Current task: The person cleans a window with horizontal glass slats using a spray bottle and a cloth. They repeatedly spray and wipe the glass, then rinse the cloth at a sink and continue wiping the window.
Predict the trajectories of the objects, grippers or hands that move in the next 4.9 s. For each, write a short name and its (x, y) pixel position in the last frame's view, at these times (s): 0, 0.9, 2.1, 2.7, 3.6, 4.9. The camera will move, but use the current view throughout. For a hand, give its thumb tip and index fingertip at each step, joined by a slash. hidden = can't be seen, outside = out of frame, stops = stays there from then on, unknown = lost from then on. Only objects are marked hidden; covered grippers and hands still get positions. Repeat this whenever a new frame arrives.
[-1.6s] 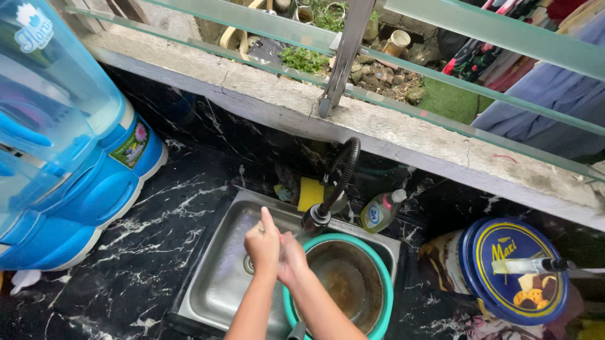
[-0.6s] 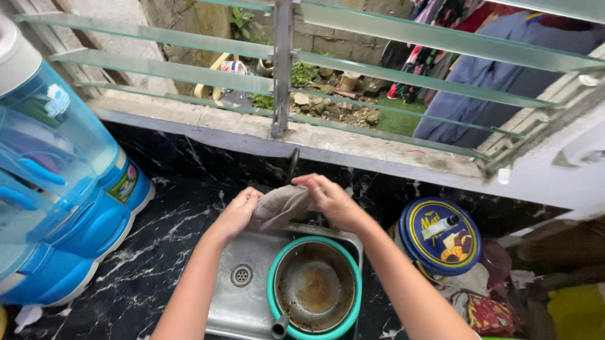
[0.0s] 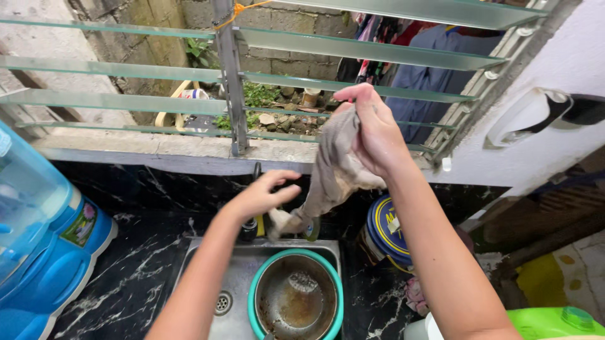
gray cleaning cloth: (331, 170) (339, 205) (351, 191) (362, 201) (368, 184) (451, 263)
small clear spray bottle with black nozzle: (392, 222) (392, 222) (392, 222) (392, 222) (392, 222) (420, 223)
left hand: (295, 191)/(297, 178) (341, 168)/(345, 175) (317, 160)/(297, 151) (356, 181)/(352, 161) (337, 166)/(330, 152) (425, 229)/(421, 216)
right hand: (367, 89)/(341, 99) (369, 181)/(365, 189) (414, 151)/(421, 160) (384, 173)/(388, 175) (392, 175)/(382, 162) (474, 257)/(460, 248)

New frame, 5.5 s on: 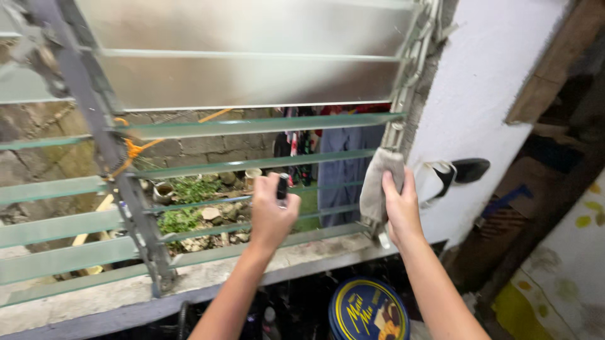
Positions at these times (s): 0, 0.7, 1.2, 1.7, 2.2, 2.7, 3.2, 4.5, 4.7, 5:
gray cleaning cloth: (380, 184) (189, 113) (171, 100) (140, 81) (241, 110) (360, 72) (295, 69) (375, 108) (376, 108) (371, 111)
small clear spray bottle with black nozzle: (282, 193) (145, 139) (139, 138) (137, 138) (135, 136) (138, 137) (140, 135) (146, 137) stops
left hand: (291, 194)/(284, 181) (170, 150)/(157, 135) (174, 148)/(157, 130) (173, 145)/(158, 134) (167, 146)/(152, 134) (166, 146)/(151, 136) (166, 147)/(150, 137) stops
right hand: (387, 173)/(392, 162) (208, 115)/(187, 98) (182, 120)/(158, 113) (164, 94)/(130, 77) (266, 125)/(232, 120) (333, 82)/(367, 64) (281, 83)/(307, 63) (402, 85)/(395, 109) (401, 88)/(396, 109) (386, 96)/(399, 114)

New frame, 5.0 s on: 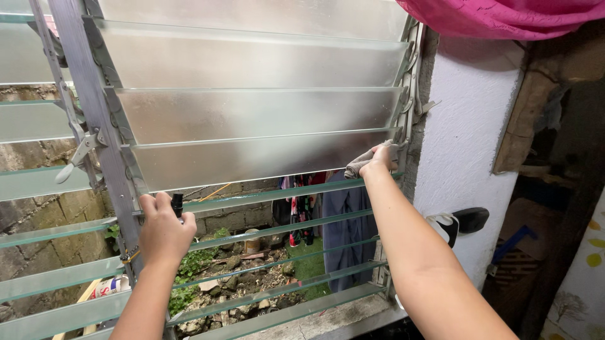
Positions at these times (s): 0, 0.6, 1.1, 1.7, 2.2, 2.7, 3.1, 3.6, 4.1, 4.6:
gray cleaning cloth: (365, 161) (372, 150) (382, 131) (359, 128) (354, 129) (382, 124) (379, 101) (369, 110) (358, 122) (219, 124)
small clear spray bottle with black nozzle: (177, 207) (175, 207) (176, 206) (177, 202) (166, 168) (158, 162) (155, 160) (155, 166) (157, 168) (161, 172)
left hand: (185, 215)/(168, 204) (183, 213)/(167, 203) (183, 213)/(166, 203) (185, 212)/(168, 198) (174, 178)/(156, 160) (167, 175)/(147, 146) (164, 173)/(146, 145) (162, 179)/(148, 145) (164, 182)/(149, 144) (168, 188)/(151, 142)
right hand: (377, 148)/(390, 162) (363, 150)/(389, 149) (374, 143)/(387, 125) (369, 137)/(358, 121) (356, 128)/(353, 121) (389, 124)/(383, 115) (368, 110)/(383, 103) (374, 118)/(374, 100) (364, 122)/(361, 111) (223, 131)/(221, 114)

